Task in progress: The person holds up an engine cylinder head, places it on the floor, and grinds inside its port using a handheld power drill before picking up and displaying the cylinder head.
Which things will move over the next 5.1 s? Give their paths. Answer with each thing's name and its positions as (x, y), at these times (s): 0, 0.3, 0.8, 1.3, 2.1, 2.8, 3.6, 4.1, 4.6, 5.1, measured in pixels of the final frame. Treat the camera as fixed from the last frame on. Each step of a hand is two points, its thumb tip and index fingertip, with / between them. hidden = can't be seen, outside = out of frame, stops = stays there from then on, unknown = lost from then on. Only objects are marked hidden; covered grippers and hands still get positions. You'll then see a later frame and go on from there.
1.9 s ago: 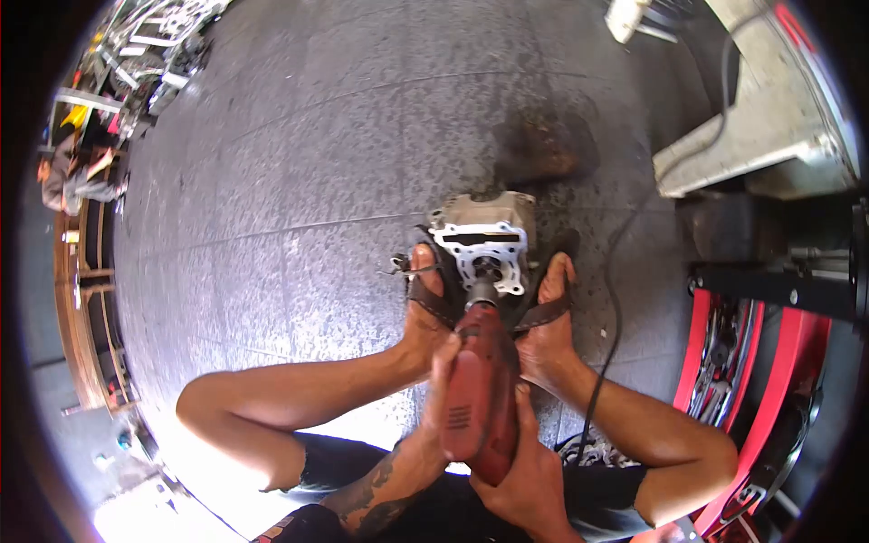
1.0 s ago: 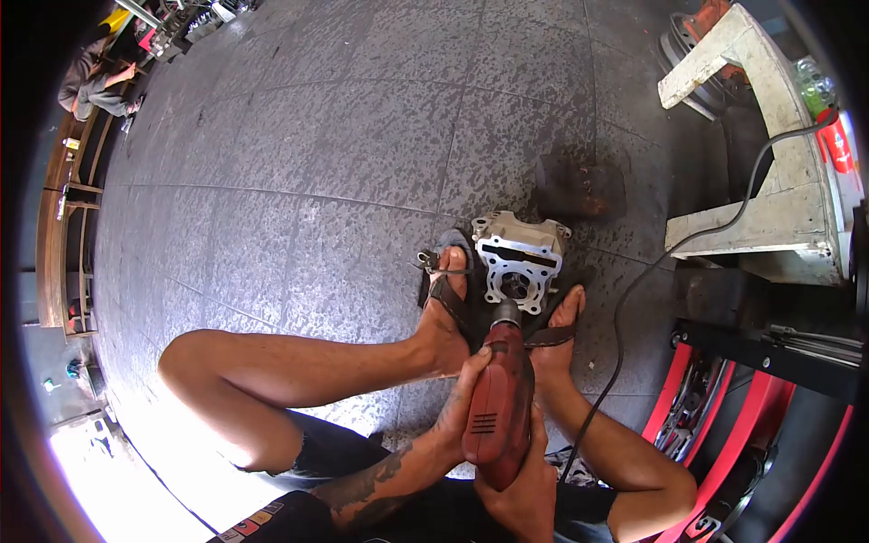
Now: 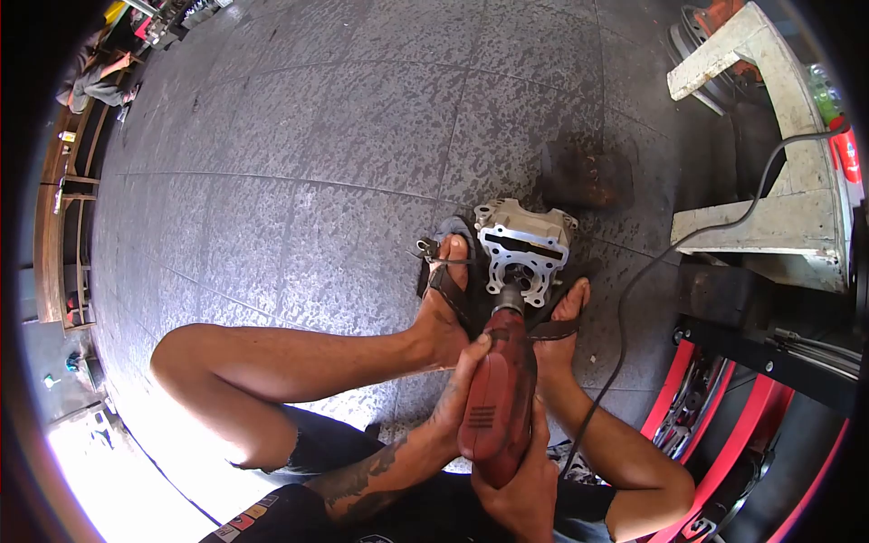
red corded power drill: (500, 392) (498, 395) (499, 387) (500, 387) (499, 392) (504, 388) (508, 386) (504, 393) (510, 392) (523, 407)
left hand: (482, 335)/(519, 352) (479, 338)/(522, 355) (482, 334)/(520, 354) (480, 340)/(520, 355) (479, 344)/(520, 363) (487, 332)/(521, 348) (491, 333)/(524, 354) (490, 343)/(525, 363) (496, 340)/(528, 360) (509, 357)/(536, 369)
right hand: (477, 465)/(543, 401) (476, 465)/(545, 399) (477, 464)/(544, 397) (477, 465)/(545, 400) (479, 473)/(544, 402) (481, 467)/(545, 394) (480, 464)/(549, 397) (482, 472)/(548, 404) (485, 471)/(552, 403) (495, 480)/(560, 415)

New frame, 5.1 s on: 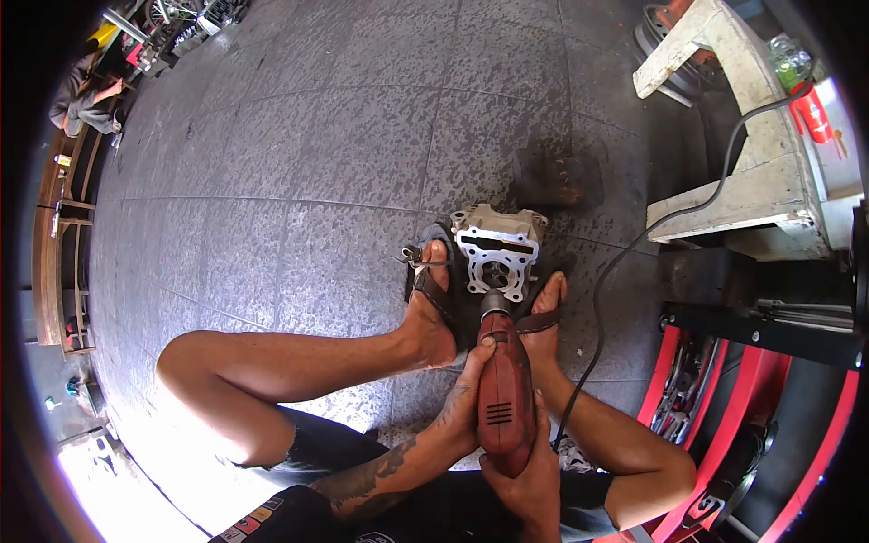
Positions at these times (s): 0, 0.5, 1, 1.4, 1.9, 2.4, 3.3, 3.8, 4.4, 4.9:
red corded power drill: (505, 390) (533, 438) (520, 433) (519, 401) (522, 394) (520, 399) (515, 393) (512, 393) (514, 396) (540, 390)
left hand: (487, 342)/(516, 355) (501, 386)/(542, 400) (490, 387)/(529, 398) (491, 351)/(524, 365) (495, 343)/(530, 363) (497, 353)/(525, 367) (495, 344)/(519, 358) (492, 344)/(518, 360) (493, 348)/(523, 364) (491, 327)/(545, 345)
right hand: (484, 462)/(542, 396) (508, 516)/(566, 448) (498, 513)/(558, 445) (510, 476)/(557, 412) unknown

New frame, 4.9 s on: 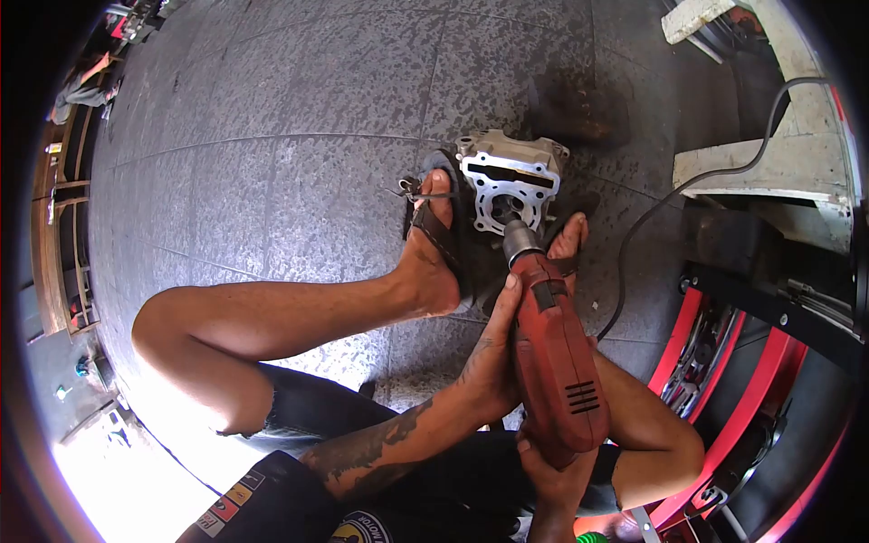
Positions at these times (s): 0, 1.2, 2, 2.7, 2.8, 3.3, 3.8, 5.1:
red corded power drill: (555, 353) (541, 359) (561, 355) (568, 354) (579, 352) (576, 346) (574, 339) (559, 342)
left hand: (502, 274)/(565, 300) (483, 275)/(552, 304) (504, 283)/(563, 313) (521, 271)/(569, 299) (531, 270)/(572, 294) (536, 260)/(573, 282) (545, 249)/(580, 272) (516, 261)/(555, 280)
right hand: (516, 449)/(569, 389) (502, 446)/(577, 373) (527, 450)/(552, 411) (530, 442)/(561, 405) (539, 439)/(572, 400) (535, 431)/(568, 393) (535, 425)/(563, 386) (522, 426)/(546, 388)

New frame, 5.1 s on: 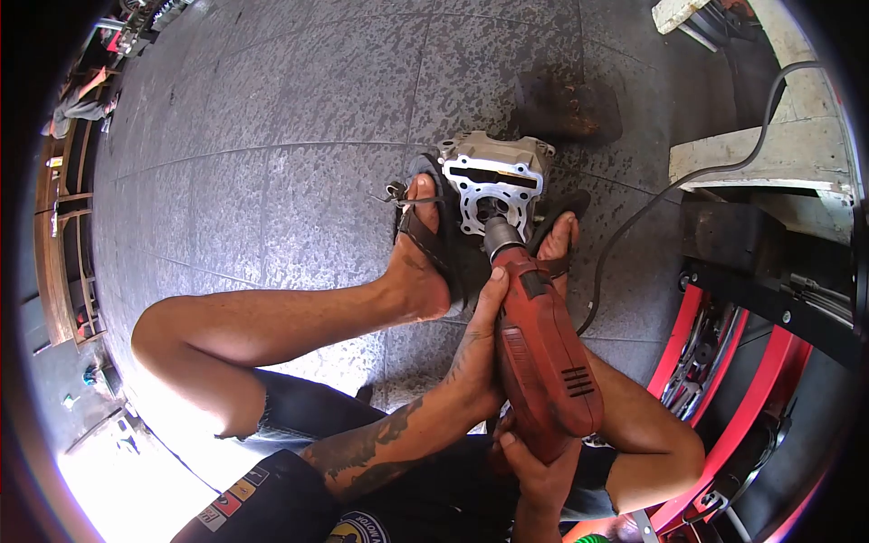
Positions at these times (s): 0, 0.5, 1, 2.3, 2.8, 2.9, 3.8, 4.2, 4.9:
red corded power drill: (542, 348) (538, 334) (541, 332) (531, 335) (528, 335) (526, 332) (517, 343) (517, 341) (522, 332)
left hand: (492, 265)/(538, 284) (489, 253)/(534, 270) (492, 252)/(539, 267) (491, 249)/(535, 263) (491, 255)/(531, 278) (486, 252)/(527, 276) (480, 268)/(519, 289) (479, 266)/(515, 286) (482, 256)/(521, 278)
right hand: (505, 432)/(531, 393) (505, 420)/(534, 379) (508, 418)/(538, 376) (497, 424)/(529, 380) (487, 418)/(518, 381) (484, 416)/(515, 382) (473, 426)/(510, 393) (473, 423)/(504, 389) (477, 417)/(510, 380)

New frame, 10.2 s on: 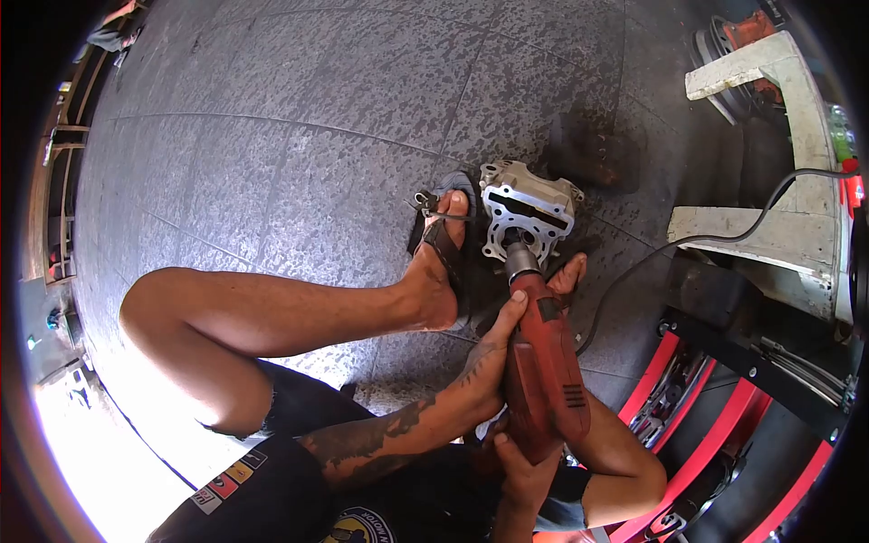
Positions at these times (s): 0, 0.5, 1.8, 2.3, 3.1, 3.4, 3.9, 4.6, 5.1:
red corded power drill: (546, 362) (545, 348) (546, 345) (545, 354) (546, 347) (546, 363) (545, 353) (542, 371) (547, 370)
right hand: (495, 436)/(525, 403) (497, 424)/(527, 391) (500, 420)/(533, 387) (500, 423)/(533, 390) (501, 422)/(531, 390) (494, 439)/(524, 404) (496, 429)/(526, 396) (489, 441)/(523, 407) (493, 446)/(524, 409)

